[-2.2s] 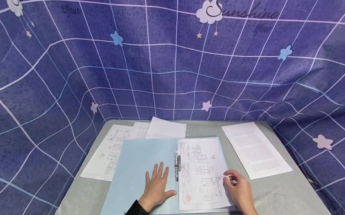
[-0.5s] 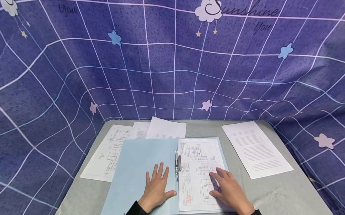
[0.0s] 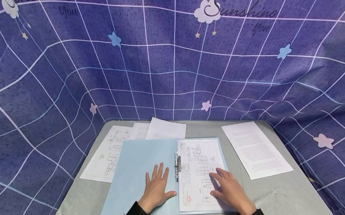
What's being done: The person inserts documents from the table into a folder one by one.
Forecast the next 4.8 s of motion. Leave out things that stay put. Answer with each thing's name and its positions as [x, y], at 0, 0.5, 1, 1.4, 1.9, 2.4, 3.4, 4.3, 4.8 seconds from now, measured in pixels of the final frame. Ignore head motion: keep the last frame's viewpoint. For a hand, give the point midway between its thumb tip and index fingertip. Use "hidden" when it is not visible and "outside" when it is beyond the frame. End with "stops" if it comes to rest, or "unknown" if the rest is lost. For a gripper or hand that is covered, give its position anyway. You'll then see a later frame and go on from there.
white sheet with dense printed text: [255, 148] [255, 148] [255, 148] [255, 148] [253, 148] [253, 148] [254, 148] [259, 144] [265, 144]
right hand: [207, 183] [232, 157] [258, 148] [266, 147] [270, 149] [270, 151] [276, 152] [288, 150] [299, 154]

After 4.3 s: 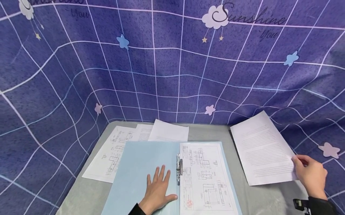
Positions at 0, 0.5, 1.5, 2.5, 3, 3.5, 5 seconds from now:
white sheet with dense printed text: [263, 150] [269, 151] [237, 162] [207, 169] [205, 171] [205, 176] [206, 176]
right hand: [293, 157] [304, 163] [266, 170] [230, 176] [226, 178] [226, 185] [224, 182]

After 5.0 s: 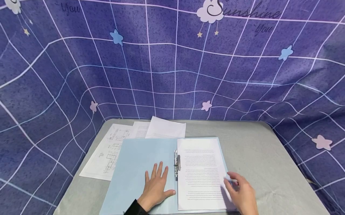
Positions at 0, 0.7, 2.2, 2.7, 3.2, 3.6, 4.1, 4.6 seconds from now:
right hand: [221, 177] [196, 192] stops

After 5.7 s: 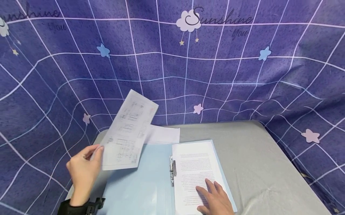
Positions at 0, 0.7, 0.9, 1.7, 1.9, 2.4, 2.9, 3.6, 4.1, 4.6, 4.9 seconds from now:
technical drawing sheet with red stamp: [128, 131] [170, 146] [179, 151] [186, 156] [193, 157] [215, 160] [221, 168] [205, 169] [198, 171] stops
left hand: [97, 145] [138, 160] [146, 164] [157, 170] [160, 172] [165, 190] [167, 198] stops
right hand: [193, 197] [197, 172] [197, 169] [205, 171] [214, 168] [236, 169] [242, 175] [226, 171] [217, 171] stops

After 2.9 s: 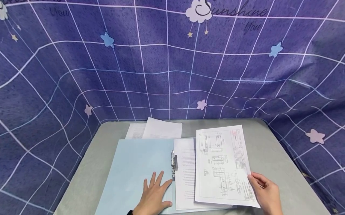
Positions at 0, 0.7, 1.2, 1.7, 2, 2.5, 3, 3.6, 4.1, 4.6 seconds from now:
technical drawing sheet with red stamp: [223, 165] [208, 166] [200, 168] [200, 169] stops
right hand: [245, 173] [229, 169] [219, 168] [218, 170] [218, 171] [218, 173] [215, 176] [211, 171] [194, 184] [193, 187]

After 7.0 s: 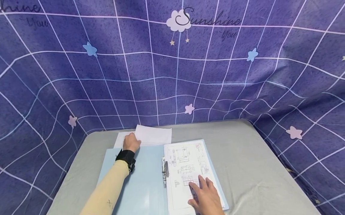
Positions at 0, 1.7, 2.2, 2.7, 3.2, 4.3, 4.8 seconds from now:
white text sheet with wide blank margin: [153, 136] hidden [156, 131] [166, 124] [178, 139] [184, 156] [201, 154]

